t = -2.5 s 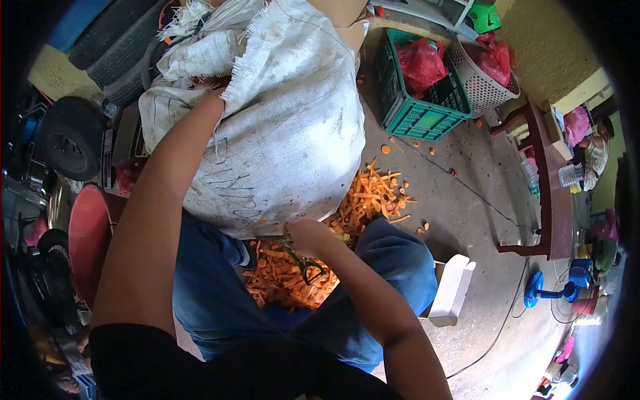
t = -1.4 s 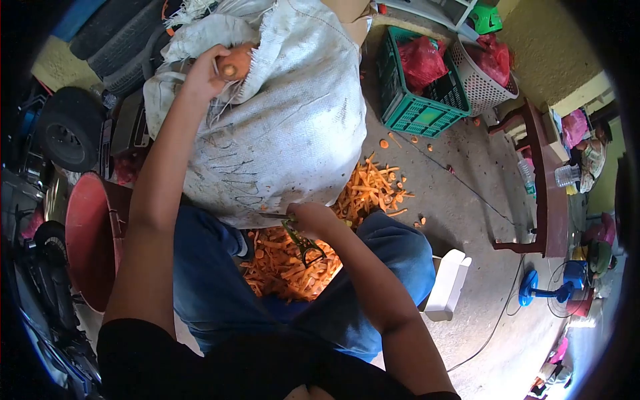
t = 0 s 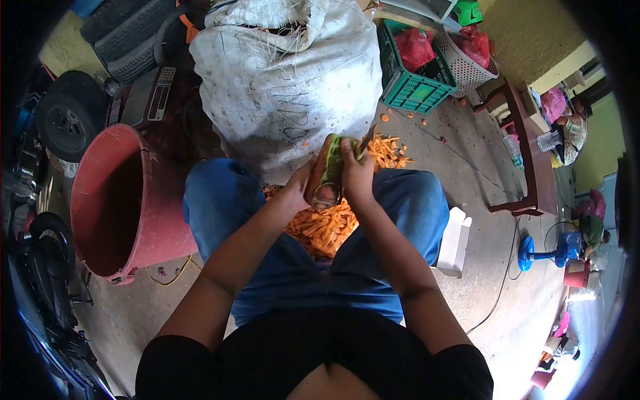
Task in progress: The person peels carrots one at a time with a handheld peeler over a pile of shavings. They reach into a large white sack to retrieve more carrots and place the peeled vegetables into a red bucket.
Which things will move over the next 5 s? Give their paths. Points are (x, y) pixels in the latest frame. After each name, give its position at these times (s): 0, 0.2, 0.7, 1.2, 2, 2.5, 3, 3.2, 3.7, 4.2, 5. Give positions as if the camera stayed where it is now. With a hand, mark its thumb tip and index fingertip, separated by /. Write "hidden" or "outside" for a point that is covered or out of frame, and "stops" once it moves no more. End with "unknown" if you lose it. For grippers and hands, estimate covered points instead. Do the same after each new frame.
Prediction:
green handheld peeler: (331, 172) (331, 170) (343, 159) (388, 140) (400, 140) (325, 162) (330, 159) (331, 152) (320, 163) (393, 137) (362, 146)
large thick carrot: (319, 175) (320, 188) (319, 173) (337, 203) (326, 190) (315, 192) (310, 163) (315, 189) (309, 173) (323, 181) (320, 170)
small knife: (366, 139) (354, 152) (376, 142) hidden hidden hidden hidden hidden hidden (427, 127) (400, 127)
left hand: (321, 152)/(337, 157) (318, 165)/(333, 177) (316, 154)/(331, 163) (332, 181)/(334, 192) (322, 165)/(332, 178) (316, 160)/(329, 169) (312, 143)/(327, 153) (313, 157)/(328, 169) (312, 152)/(327, 159) (327, 165)/(339, 179) (316, 151)/(330, 161)
right hand: (345, 141)/(340, 147) (343, 144)/(343, 146) (360, 136)/(354, 140) (404, 128)/(401, 137) (418, 130)/(409, 132) (337, 137)/(339, 138) (342, 135)/(338, 139) (349, 130)/(348, 132) (336, 138)/(337, 140) (412, 121)/(405, 124) (381, 123)/(374, 128)

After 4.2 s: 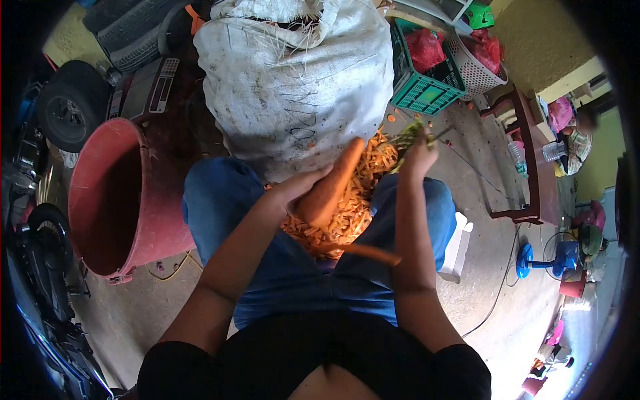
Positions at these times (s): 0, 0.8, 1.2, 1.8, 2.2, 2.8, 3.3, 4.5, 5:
green handheld peeler: (403, 143) (372, 152) (385, 136) (340, 157) (360, 153) (372, 150) (409, 140) (409, 139) (356, 149)
large thick carrot: (330, 187) (327, 175) (331, 193) (319, 192) (324, 178) (325, 181) (331, 187) (335, 207) (324, 193)
small knife: (439, 135) (412, 135) (409, 135) (404, 135) (401, 135) (411, 138) (441, 137) (436, 139) (404, 143)
left hand: (335, 171)/(347, 185) (324, 155)/(338, 165) (331, 173)/(343, 182) (322, 161)/(334, 173) (321, 158)/(333, 167) (324, 159)/(336, 175) (329, 169)/(340, 182) (335, 181)/(341, 194) (328, 165)/(341, 182)
right hand: (424, 128)/(416, 130) (393, 130)/(385, 133) (399, 123)/(397, 128) (355, 138)/(355, 140) (380, 133)/(374, 137) (393, 131)/(386, 133) (430, 130)/(422, 132) (424, 129)/(416, 132) (373, 134)/(370, 137)

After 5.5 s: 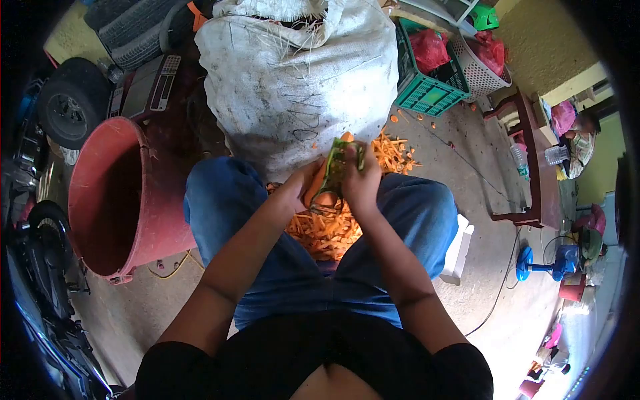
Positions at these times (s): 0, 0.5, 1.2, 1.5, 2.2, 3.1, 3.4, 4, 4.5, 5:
green handheld peeler: (333, 172) (389, 157) (351, 171) (356, 183) (359, 190) (355, 191) (360, 183) (352, 189) (356, 179) (326, 219)
large thick carrot: (320, 180) (331, 184) (343, 199) (317, 173) (322, 176) (323, 180) (323, 178) (322, 179) (325, 192) (317, 179)
small knife: (361, 155) (353, 161) (343, 169) (339, 172) (342, 173) (343, 161) (345, 170) (341, 164) (349, 157) (356, 151)
left hand: (322, 157)/(338, 165) (339, 187)/(342, 173) (345, 224)/(353, 205) (330, 184)/(329, 169) (336, 186)/(335, 174) (337, 188)/(333, 177) (337, 184)/(334, 175) (334, 188)/(332, 173) (345, 201)/(352, 174) (330, 168)/(321, 141)
right hand: (352, 147)/(351, 149) (401, 132)/(399, 132) (355, 165)/(354, 160) (357, 162)/(358, 159) (352, 165)/(357, 163) (353, 169)/(356, 158) (358, 159)/(363, 156) (352, 169)/(355, 161) (356, 154)/(361, 157) (306, 197)/(305, 194)

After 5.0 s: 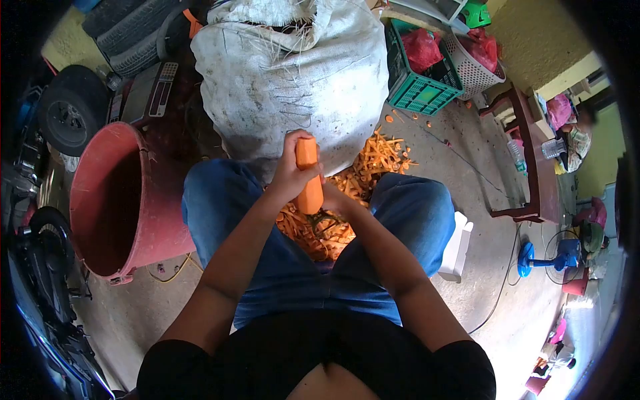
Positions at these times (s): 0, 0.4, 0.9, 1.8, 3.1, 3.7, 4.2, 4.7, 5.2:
green handheld peeler: (321, 217) (334, 193) (340, 187) (338, 194) (375, 160) (376, 162) (371, 162) (371, 159) (368, 156)
large thick carrot: (308, 176) (314, 153) (318, 167) (320, 171) hidden hidden hidden hidden hidden
small knife: (348, 149) (353, 144) (338, 153) (338, 159) (380, 132) hidden hidden hidden hidden
left hand: (321, 165)/(311, 138) (299, 142)/(285, 121) (322, 188)/(322, 152) (314, 190)/(316, 155) (265, 40)/(262, 29) (268, 49)/(264, 45) (296, 43)/(290, 40) (302, 37)/(295, 35) outside
right hand: (300, 196)/(300, 193) (334, 159)/(325, 158) (340, 157)/(344, 152) (337, 167)/(339, 160) (371, 146)/(369, 147) (372, 141)/(373, 141) (368, 141)/(370, 141) stops

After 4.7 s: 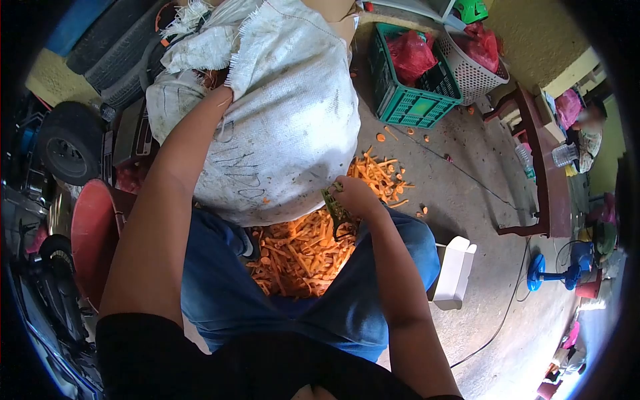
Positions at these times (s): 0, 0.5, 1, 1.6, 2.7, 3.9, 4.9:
green handheld peeler: (337, 211) (335, 206) (342, 192) (279, 237) (273, 239) (275, 236) (317, 211)
tapered carrot: hidden (196, 50) (254, 227) (276, 258) (276, 258) (277, 255) (278, 246)
small knife: hidden hidden (379, 165) (304, 216) (297, 216) (299, 214) (356, 196)
left hand: (259, 68)/(253, 67) (172, 30)/(195, 25) (243, 206)/(259, 207) (276, 232)/(285, 238) (277, 226)/(287, 235) (273, 225)/(287, 229) (274, 225)/(294, 234)
right hand: (332, 189)/(339, 187) (330, 186)/(337, 182) (354, 165)/(349, 166) (289, 209)/(293, 211) (282, 210)/(286, 210) (283, 206)/(288, 207) (335, 186)/(332, 187)

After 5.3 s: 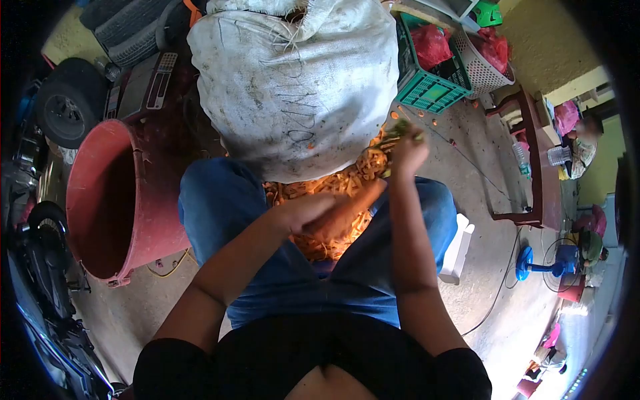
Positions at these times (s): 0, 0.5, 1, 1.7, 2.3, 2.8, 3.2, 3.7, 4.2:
green handheld peeler: (393, 138) (335, 168) (354, 160) (388, 145) (335, 170) (347, 167) (393, 144) (389, 141) (366, 165)
tapered carrot: (345, 211) (327, 192) (332, 178) (335, 203) (325, 197) (328, 184) (342, 202) (341, 202) (322, 170)
small knife: (388, 146) (362, 150) (388, 146) (421, 140) (366, 139) (384, 136) (426, 134) hidden hidden
left hand: (343, 192)/(352, 208) (324, 165)/(339, 170) (331, 166)/(345, 174) (346, 180)/(361, 199) (330, 169)/(342, 177) (330, 169)/(342, 176) (345, 182)/(355, 191) (345, 184)/(351, 196) (335, 168)/(325, 166)
right hand: (413, 124)/(406, 128) (352, 141)/(352, 144) (375, 136)/(370, 139) (410, 128)/(402, 131) (348, 143)/(347, 147) (365, 137)/(361, 142) (414, 127)/(411, 131) (411, 124)/(407, 128) (373, 137)/(375, 137)

